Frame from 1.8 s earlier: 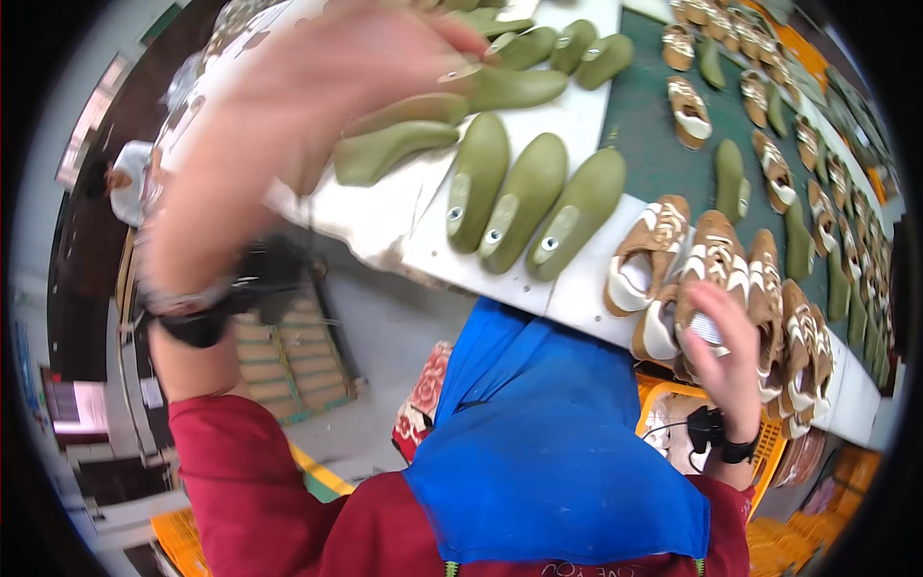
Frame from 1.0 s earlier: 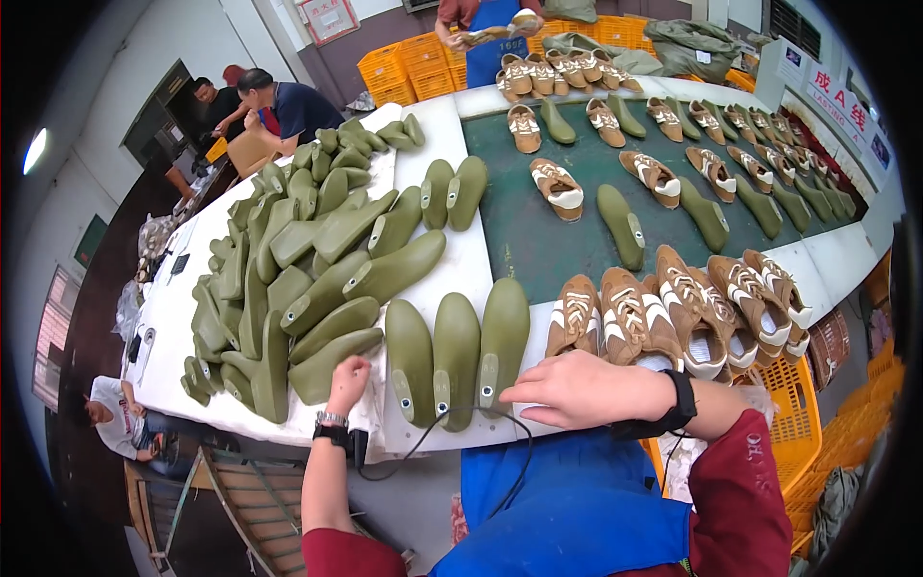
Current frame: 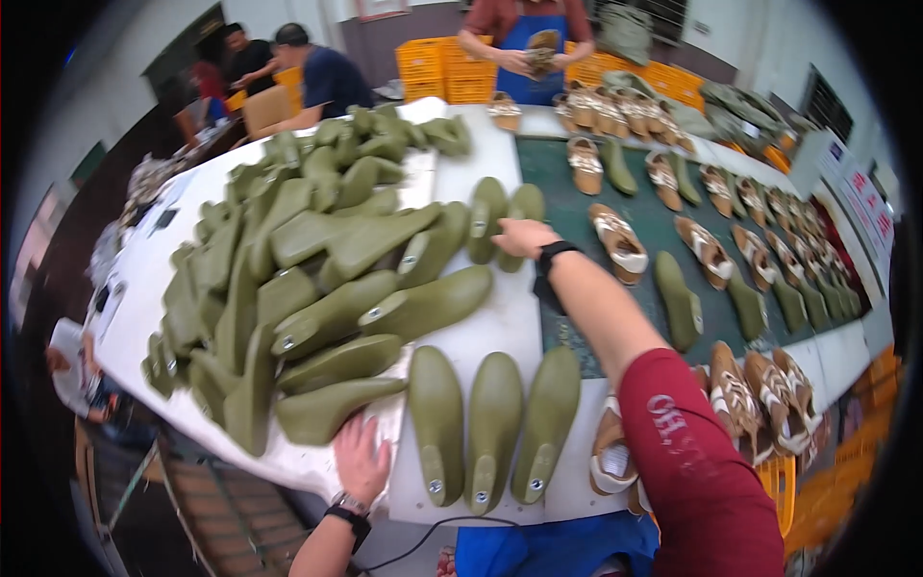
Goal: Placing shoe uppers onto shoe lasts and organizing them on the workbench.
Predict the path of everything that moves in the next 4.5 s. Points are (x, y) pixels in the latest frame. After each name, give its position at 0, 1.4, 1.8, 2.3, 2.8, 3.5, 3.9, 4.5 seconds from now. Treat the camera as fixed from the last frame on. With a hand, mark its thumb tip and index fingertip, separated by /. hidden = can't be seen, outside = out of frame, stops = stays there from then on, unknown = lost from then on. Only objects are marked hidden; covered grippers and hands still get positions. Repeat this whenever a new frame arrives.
green shoe last: (522, 221) (610, 308) stops
brown and white shoe upper: (695, 439) (695, 439) (679, 431) (715, 375) (604, 385) (606, 386) (612, 397) (610, 398)
left hand: (389, 444)/(375, 421) (373, 428)/(363, 406) (365, 428)/(355, 407) (370, 427)/(359, 407) (393, 430)/(377, 411) stops
right hand: (502, 238)/(509, 229) (614, 285)/(596, 258) (656, 488)/(665, 472) (762, 417)/(744, 398) (653, 418)/(652, 426) (644, 421)/(641, 426) (638, 429)/(638, 433) (639, 429)/(636, 431)

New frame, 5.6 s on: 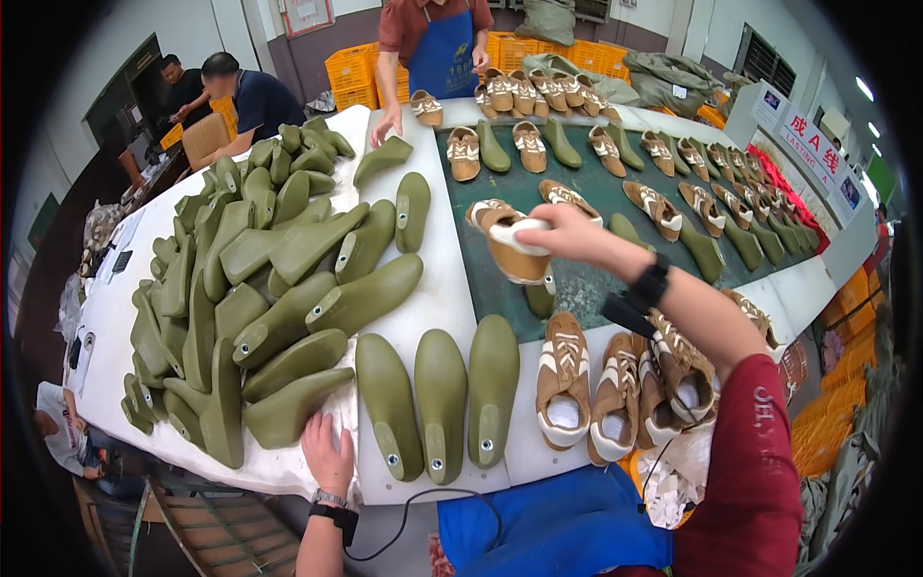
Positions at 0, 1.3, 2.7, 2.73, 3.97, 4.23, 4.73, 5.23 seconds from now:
brown and white shoe upper: (511, 241) (521, 219) stops
brown and white shoe upper: (562, 379) (557, 374) (549, 394) stops
brown and white shoe upper: (617, 397) (617, 397) (617, 397) (617, 397) (617, 397) (614, 393) (654, 392) (595, 415)
left hand: (344, 436)/(327, 419) (331, 428)/(318, 414) (325, 434)/(313, 419) (326, 435)/(314, 420) (356, 428)/(338, 412) (320, 432)/(307, 417) (310, 429)/(305, 418) (522, 418)/(507, 396)
right hand: (518, 244)/(524, 240) (570, 437)/(561, 405) (555, 467)/(568, 450) (555, 469)/(569, 452) (595, 448)/(588, 420) (587, 460)/(594, 439) (716, 382)/(695, 375) (671, 387)/(659, 371)

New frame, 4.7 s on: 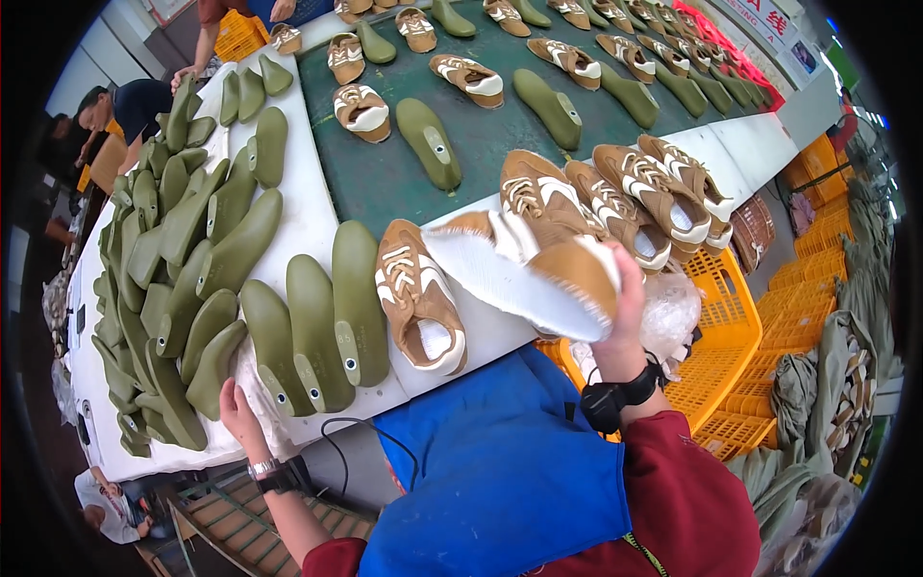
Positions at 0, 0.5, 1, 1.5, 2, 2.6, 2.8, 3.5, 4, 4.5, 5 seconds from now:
brown and white shoe upper: (526, 271) (451, 311) (500, 257) (473, 277) stops
brown and white shoe upper: (545, 195) (545, 195) (545, 195) (539, 215) (561, 181) (560, 225) stops
left hand: (235, 388)/(230, 379) (346, 334)/(335, 310) (353, 319)/(356, 296) (441, 365)/(433, 337) (447, 372)/(442, 345) (419, 375)/(410, 343) (315, 372)/(292, 347) (305, 373)/(282, 351) (308, 373)/(284, 359) stops
right hand: (620, 249)/(588, 243) (566, 259)/(548, 240) (590, 238)/(557, 245) (544, 281)/(553, 263) (650, 212)/(615, 193) (575, 295)/(574, 258) (455, 383)/(438, 356) (366, 389)/(336, 353) (367, 377)/(357, 356) (366, 374)/(358, 354) (373, 371)/(364, 354)

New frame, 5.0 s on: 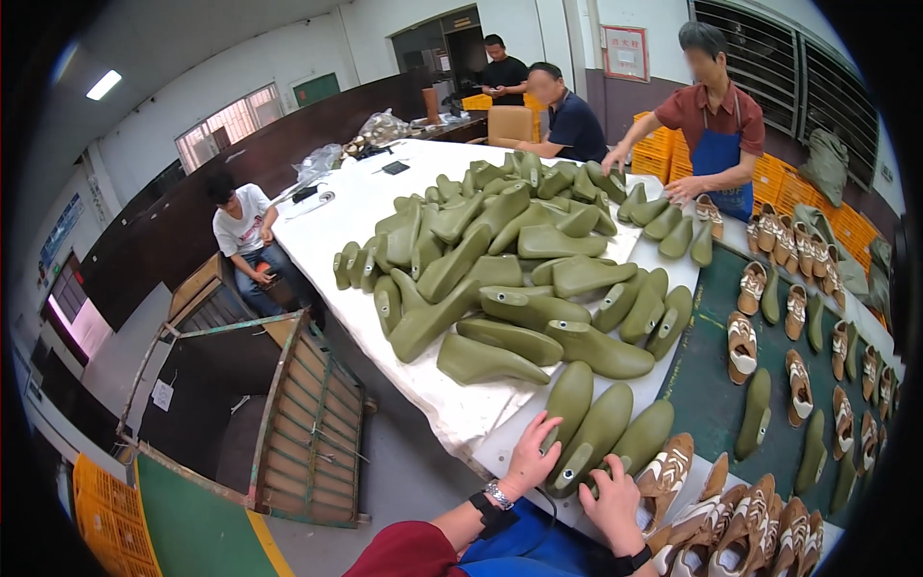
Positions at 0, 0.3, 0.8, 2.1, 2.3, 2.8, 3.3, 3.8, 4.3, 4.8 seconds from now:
green shoe last: (639, 440) (639, 440) (639, 440) (639, 440) (639, 440) (639, 440) (639, 440) (644, 438) (703, 393) (706, 388)
right hand: (583, 491)/(593, 478) (584, 487)/(594, 479) (580, 490)/(592, 483) (576, 488)/(589, 483) (577, 488)/(590, 484) (577, 489)/(590, 483) (579, 488)/(591, 483) (596, 488)/(599, 486) (730, 373)/(722, 380) (705, 400)/(710, 384)

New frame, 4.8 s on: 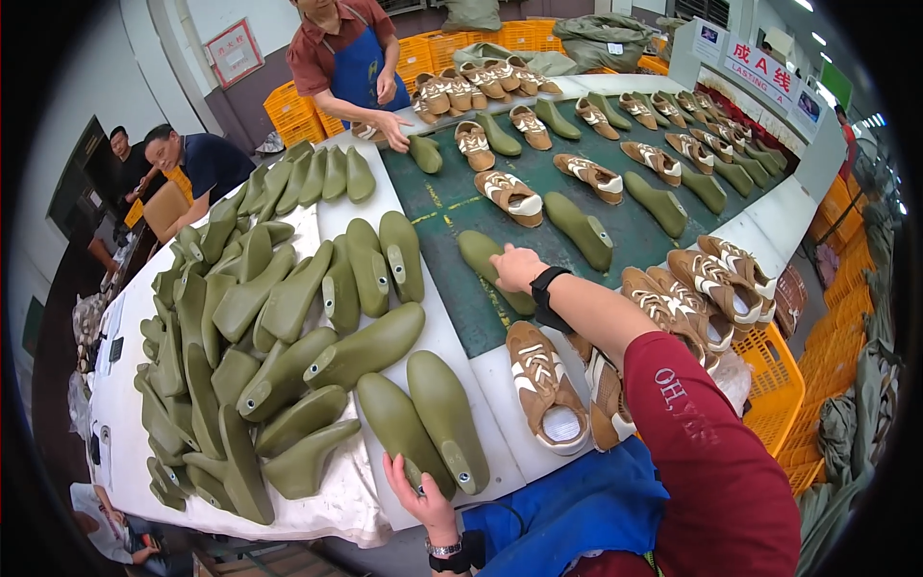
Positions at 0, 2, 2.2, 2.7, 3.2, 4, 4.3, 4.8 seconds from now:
green shoe last: (493, 268) (534, 284) (534, 284) (534, 284) (534, 284) (517, 259) (536, 261) (536, 261)
brown and white shoe upper: (606, 392) (560, 420) (563, 443) (569, 443) (511, 239) (465, 226) stops
left hand: (425, 477)/(400, 457) (459, 429)/(426, 392) (465, 431)/(452, 406) (450, 423)/(467, 427) (448, 438)/(422, 427) (456, 442)/(430, 432) (454, 438)/(430, 431) (453, 434)/(431, 430)
right hand: (502, 279)/(493, 263) (641, 381)/(613, 398) (635, 388)/(612, 408) (635, 386)/(615, 405) (552, 245)/(543, 240) (518, 275)/(509, 265) (415, 312)/(402, 281) (366, 329)/(347, 315)

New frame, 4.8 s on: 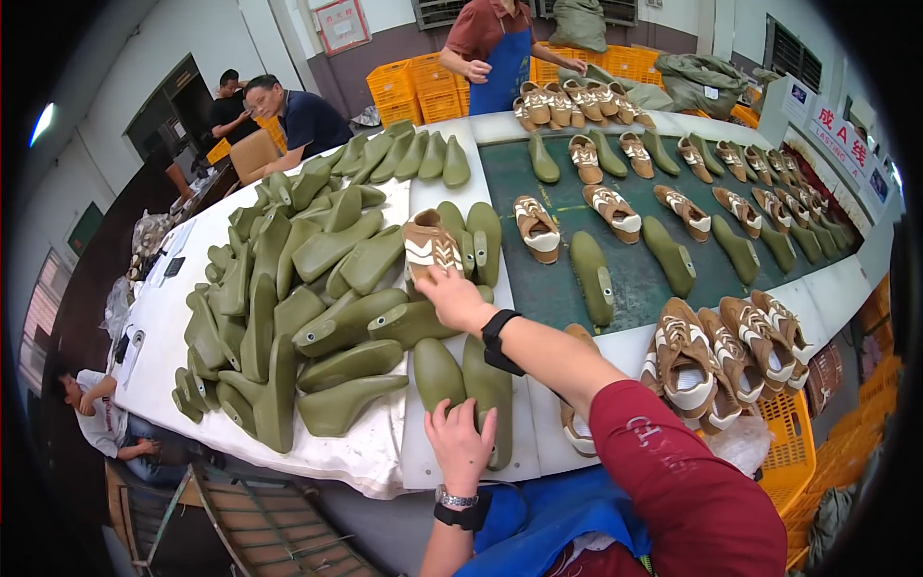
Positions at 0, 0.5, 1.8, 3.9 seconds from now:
brown and white shoe upper: (433, 252) (542, 352) (655, 393) (655, 393)
left hand: (491, 412)/(473, 403) (429, 427)/(442, 393) (702, 534)/(755, 476) (603, 302)/(598, 258)
right hand: (438, 300)/(423, 283) (630, 319)/(601, 293) (703, 420)/(705, 396) (831, 367)/(804, 315)

